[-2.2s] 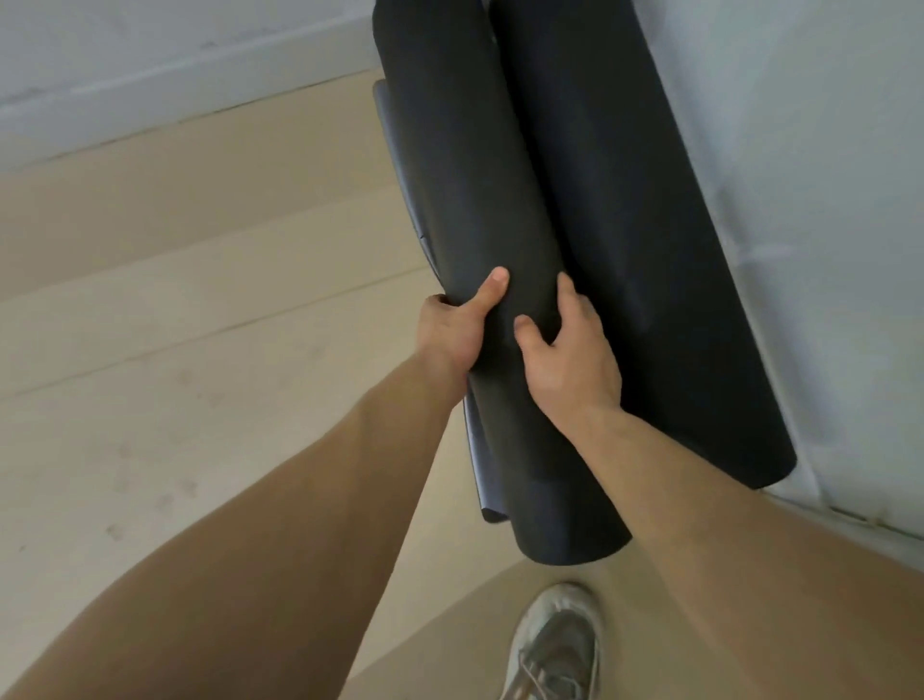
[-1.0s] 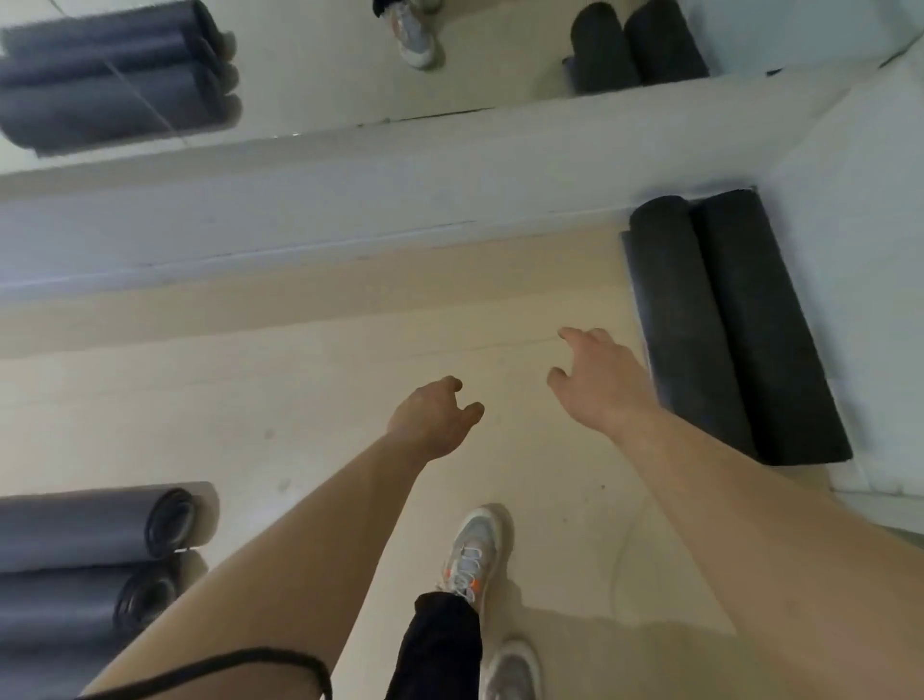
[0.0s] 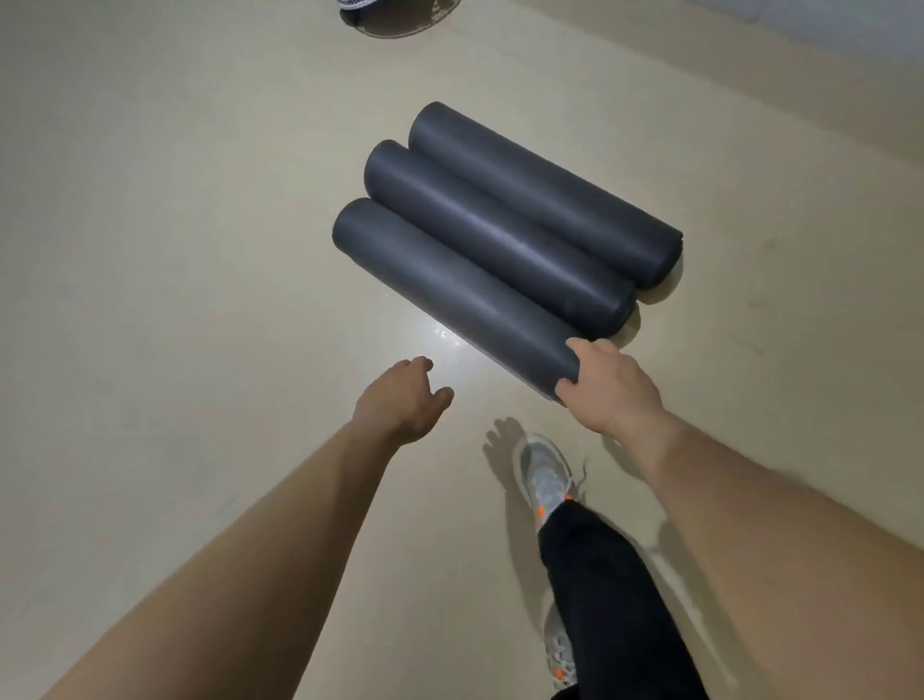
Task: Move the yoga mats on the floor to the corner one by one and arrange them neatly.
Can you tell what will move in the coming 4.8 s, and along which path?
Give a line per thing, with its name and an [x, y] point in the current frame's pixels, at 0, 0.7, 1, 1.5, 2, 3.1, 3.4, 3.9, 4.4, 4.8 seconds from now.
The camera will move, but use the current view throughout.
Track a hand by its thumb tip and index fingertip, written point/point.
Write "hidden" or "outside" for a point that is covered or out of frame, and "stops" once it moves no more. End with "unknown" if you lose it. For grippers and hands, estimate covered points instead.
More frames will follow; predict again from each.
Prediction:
rolled dark yoga mat: [459, 299] [459, 299] [467, 302] [457, 300] [457, 299] [385, 317] [394, 236] outside outside outside
left hand: [444, 384]/[425, 358] [402, 246]/[364, 224] [386, 225]/[342, 213] [386, 243]/[339, 220] [425, 275]/[428, 297] [373, 300]/[376, 314] [391, 224]/[386, 238] outside outside outside
right hand: [566, 377]/[571, 348] [557, 352]/[588, 373] [555, 342]/[590, 374] [508, 340]/[555, 321] [462, 342]/[512, 301] [374, 349]/[421, 328] [369, 292]/[424, 278] outside outside outside

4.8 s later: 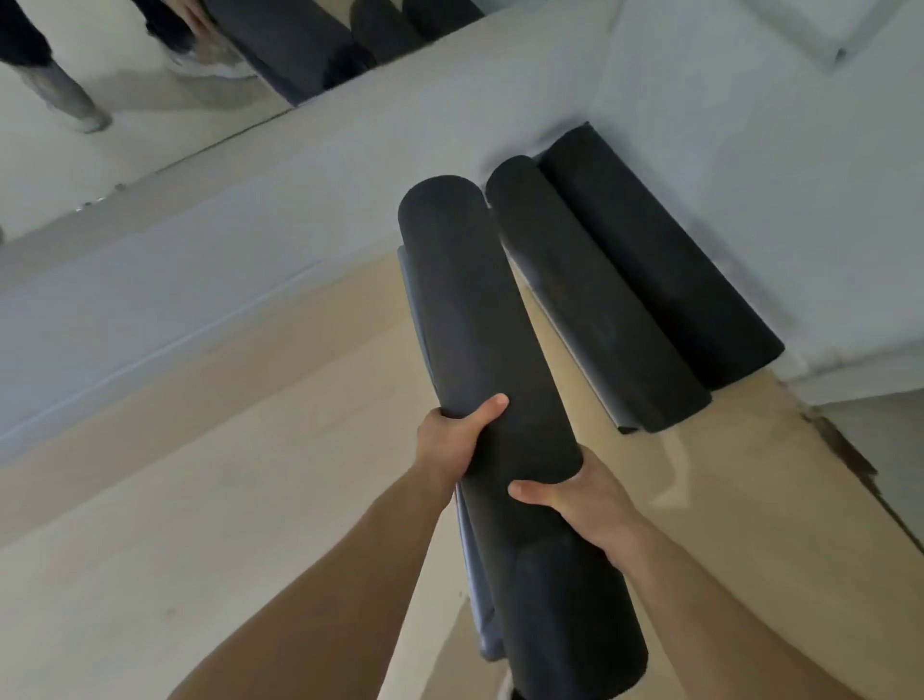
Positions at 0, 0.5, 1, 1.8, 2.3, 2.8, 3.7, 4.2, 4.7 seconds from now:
rolled dark yoga mat: [513, 433] [528, 336] [534, 322] [550, 319] stops
left hand: [507, 398]/[480, 409] [534, 329]/[520, 341] [539, 317]/[513, 332] [248, 560]/[221, 544] outside outside outside outside outside
right hand: [504, 492]/[534, 456] [542, 382]/[582, 335] [555, 370]/[560, 320] [322, 513]/[310, 464] outside outside outside outside outside

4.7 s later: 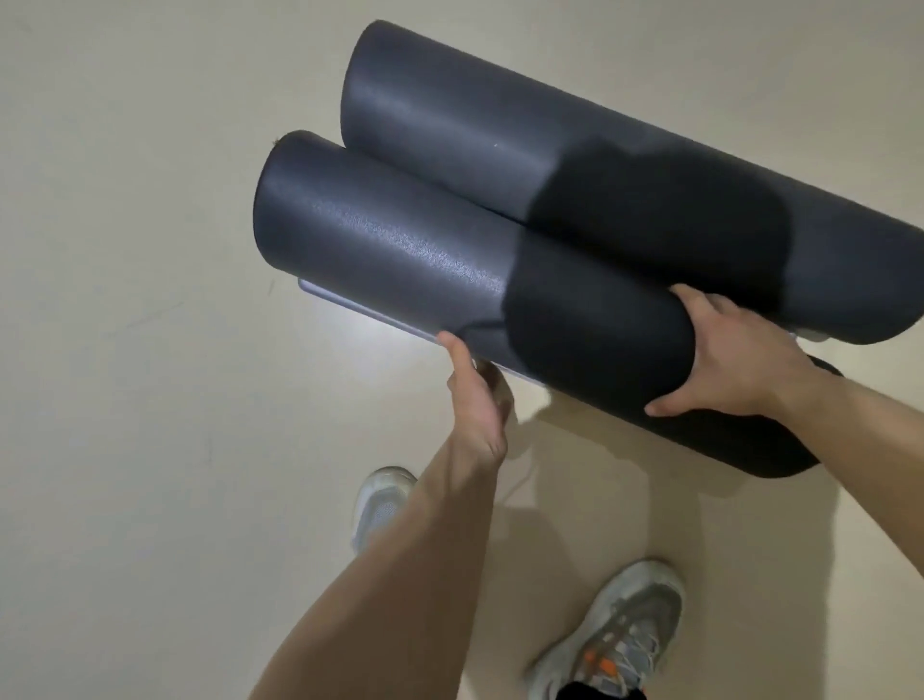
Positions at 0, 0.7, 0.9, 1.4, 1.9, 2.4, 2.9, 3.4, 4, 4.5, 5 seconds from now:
rolled dark yoga mat: [541, 303] [407, 404] [453, 324] outside outside outside outside outside outside stops
left hand: [447, 321]/[487, 358] [442, 427]/[340, 409] [555, 329]/[365, 299] unknown
right hand: [639, 414]/[666, 281] [439, 556]/[490, 428] [523, 547]/[596, 356] unknown

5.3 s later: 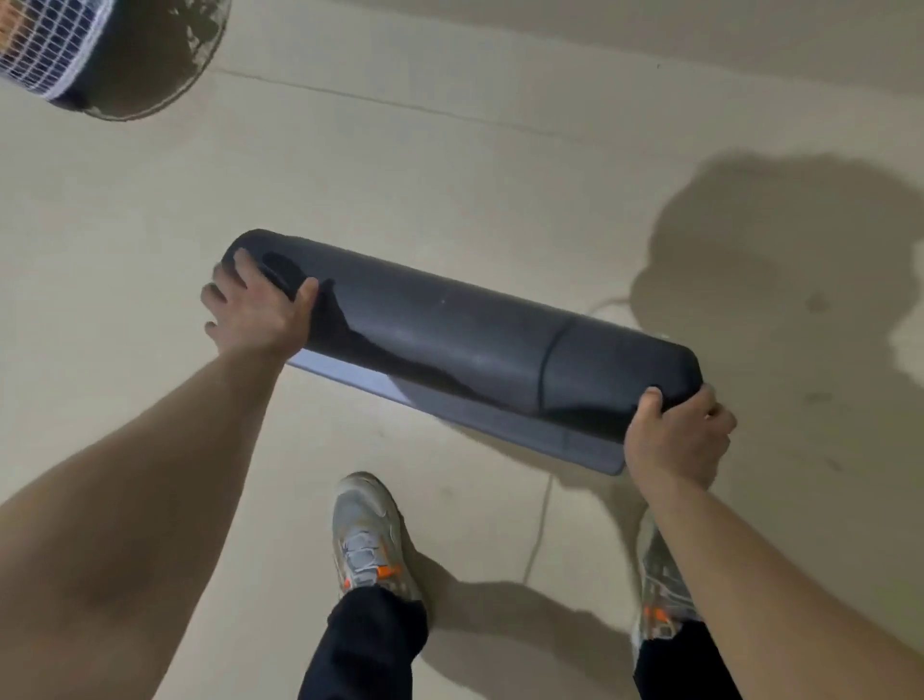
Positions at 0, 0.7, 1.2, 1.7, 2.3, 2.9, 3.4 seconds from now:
rolled dark yoga mat: [462, 339] [449, 350] [428, 349] [439, 376] outside outside outside
left hand: [318, 282]/[242, 264] [315, 291]/[231, 262] [355, 356]/[367, 392] [422, 375]/[417, 399] outside outside outside
right hand: [657, 391]/[708, 395] [549, 407]/[679, 413] [452, 408]/[488, 315] [450, 437]/[487, 362] outside outside outside

